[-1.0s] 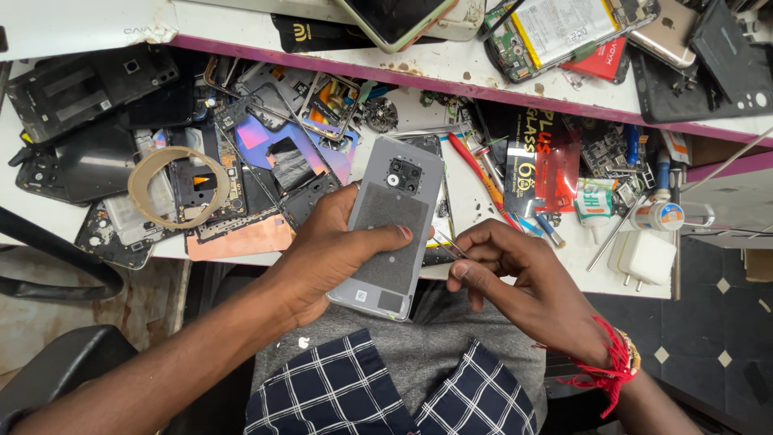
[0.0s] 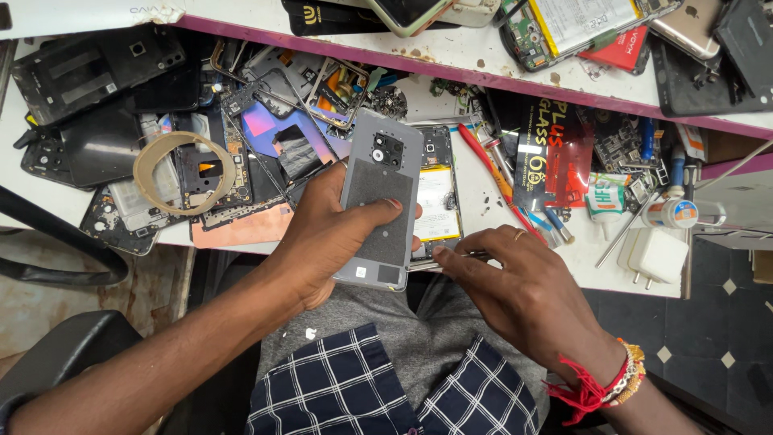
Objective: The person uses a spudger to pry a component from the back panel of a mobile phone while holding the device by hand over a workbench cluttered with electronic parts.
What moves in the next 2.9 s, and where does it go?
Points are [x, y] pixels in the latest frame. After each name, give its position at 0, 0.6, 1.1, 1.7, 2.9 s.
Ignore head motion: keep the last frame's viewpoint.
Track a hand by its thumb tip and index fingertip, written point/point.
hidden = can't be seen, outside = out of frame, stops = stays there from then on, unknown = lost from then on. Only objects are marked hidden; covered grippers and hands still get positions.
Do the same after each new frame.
thin metal spudger: [459, 259] [457, 259] [440, 284] [455, 257] [437, 264]
left hand: [394, 208]/[398, 186] [392, 209]/[398, 190] [382, 198]/[387, 183] [391, 191]/[401, 189] [394, 195]/[405, 189]
right hand: [462, 284]/[437, 257] [469, 284]/[436, 253] [452, 303]/[424, 276] [457, 277]/[432, 250] [452, 283]/[441, 260]

